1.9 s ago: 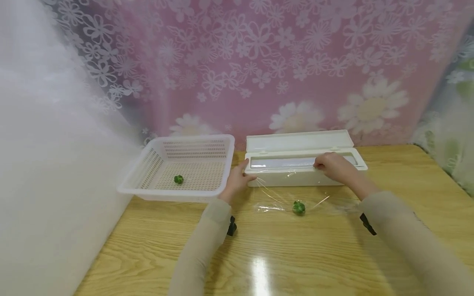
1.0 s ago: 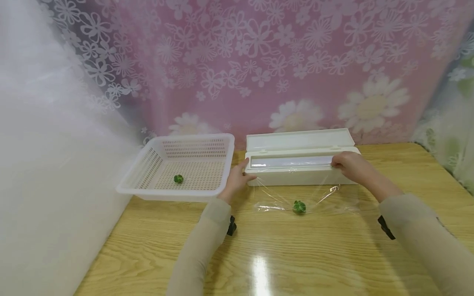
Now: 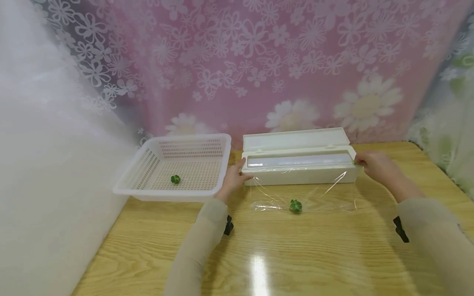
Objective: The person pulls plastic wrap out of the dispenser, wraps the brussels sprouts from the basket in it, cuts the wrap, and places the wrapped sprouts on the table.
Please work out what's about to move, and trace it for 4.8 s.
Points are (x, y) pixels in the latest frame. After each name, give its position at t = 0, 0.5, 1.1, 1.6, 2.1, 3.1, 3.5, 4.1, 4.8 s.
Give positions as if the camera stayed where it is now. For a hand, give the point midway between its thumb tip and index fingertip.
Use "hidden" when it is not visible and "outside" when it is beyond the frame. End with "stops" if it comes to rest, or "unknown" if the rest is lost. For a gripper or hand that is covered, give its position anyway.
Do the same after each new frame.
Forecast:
clear plastic wrap sheet: (302, 192) (302, 192) (299, 193) (301, 194) (302, 197) (297, 194) (297, 194) (294, 202) (293, 203)
left hand: (254, 166) (254, 165) (257, 175) (254, 177) (254, 179) (295, 206) (296, 209) stops
right hand: (362, 163) (360, 165) (336, 183) (356, 175) (355, 183) (304, 209) (303, 210) (301, 216) (299, 212)

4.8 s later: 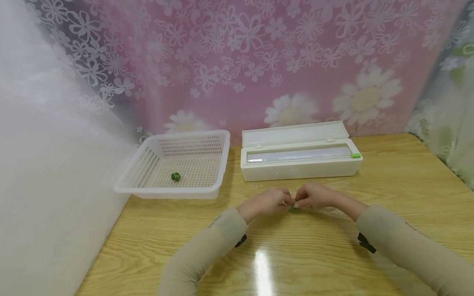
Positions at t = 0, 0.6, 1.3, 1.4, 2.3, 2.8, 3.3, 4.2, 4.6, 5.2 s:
green brussels sprout: (293, 206) (293, 202) (293, 199) (293, 199) (292, 193) (292, 189) (291, 186) (290, 190) (291, 198) (291, 197)
clear plastic wrap sheet: (293, 198) (294, 196) (293, 196) (293, 195) (292, 191) (292, 188) (291, 186) (289, 190) (291, 198) (289, 197)
left hand: (295, 206) (296, 201) (293, 199) (293, 199) (292, 191) (291, 189) (289, 185) (290, 190) (291, 198) (290, 194)
right hand: (299, 206) (302, 203) (299, 198) (299, 198) (299, 194) (299, 189) (299, 189) (296, 192) (297, 200) (296, 199)

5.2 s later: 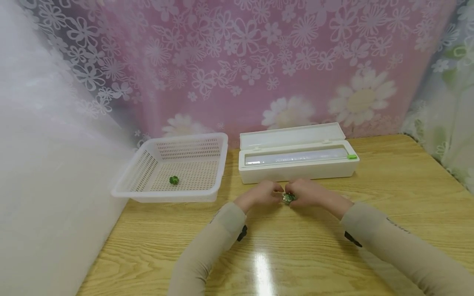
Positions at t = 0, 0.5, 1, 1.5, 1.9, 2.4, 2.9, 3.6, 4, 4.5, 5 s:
green brussels sprout: (289, 198) (289, 197) (290, 195) (289, 206) stops
clear plastic wrap sheet: (287, 198) (288, 197) (292, 198) (291, 212) (288, 215) (288, 216) (288, 217) (290, 216) (292, 216) (290, 210) (290, 204)
left hand: (288, 196) (284, 190) (284, 200) (291, 205) (290, 210) (289, 211) (287, 212) (286, 219) (292, 217) (294, 214) (297, 214)
right hand: (294, 201) (294, 200) (294, 196) (295, 204) (294, 210) (296, 208) (294, 216) (295, 218) (297, 219) (294, 214) (299, 212)

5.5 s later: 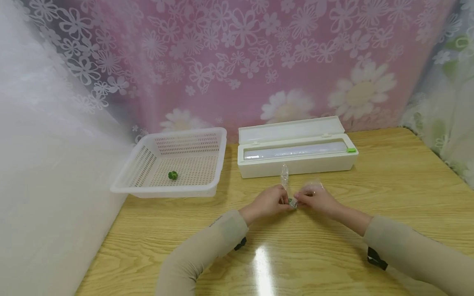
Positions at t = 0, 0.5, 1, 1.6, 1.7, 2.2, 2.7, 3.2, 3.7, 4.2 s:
green brussels sprout: (292, 204) (292, 205) (289, 206) (286, 206) (286, 206) (283, 207) (281, 207) (278, 207) (277, 207) (275, 204)
clear plastic wrap sheet: (291, 200) (290, 200) (288, 198) (286, 199) (286, 199) (283, 200) (281, 199) stops
left hand: (293, 207) (294, 205) (294, 203) (289, 204) (288, 204) (285, 204) (283, 205) (281, 203) (281, 203) (278, 200)
right hand: (299, 197) (299, 201) (297, 204) (295, 194) (296, 197) (290, 203) (290, 196) (291, 206) (285, 205) (285, 205)

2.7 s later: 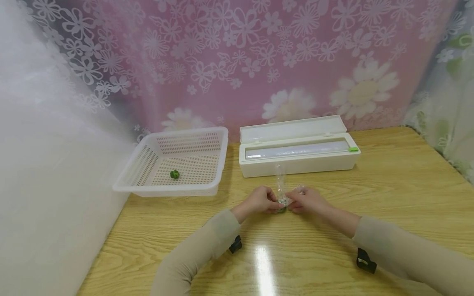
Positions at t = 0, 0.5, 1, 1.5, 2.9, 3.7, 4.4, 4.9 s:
green brussels sprout: (282, 206) (280, 206) (278, 206) (276, 203) (273, 198) (272, 195) (272, 193) (273, 191)
left hand: (284, 205) (282, 202) (283, 203) (279, 199) (278, 195) (279, 197) (279, 196) (283, 192)
right hand: (292, 196) (292, 205) (287, 204) (287, 205) (284, 205) (291, 194) stops

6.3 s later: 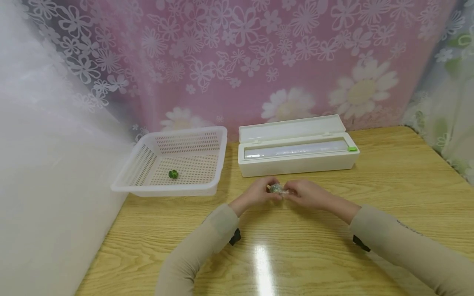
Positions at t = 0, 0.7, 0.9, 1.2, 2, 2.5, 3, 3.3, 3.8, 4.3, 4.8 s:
green brussels sprout: (275, 189) (280, 191) (279, 190) (280, 190) (279, 186) (278, 182) (284, 185) (285, 187) (286, 191) (285, 195) (286, 198)
clear plastic wrap sheet: (278, 190) (281, 191) (280, 190) (281, 190) (281, 187) (279, 182) (284, 185) (285, 187) (286, 191) (285, 195) (286, 198)
left hand: (287, 192) (292, 193) (293, 193) (289, 190) (291, 189) (287, 181) (288, 182) (288, 184) (292, 194) (292, 195) (290, 198)

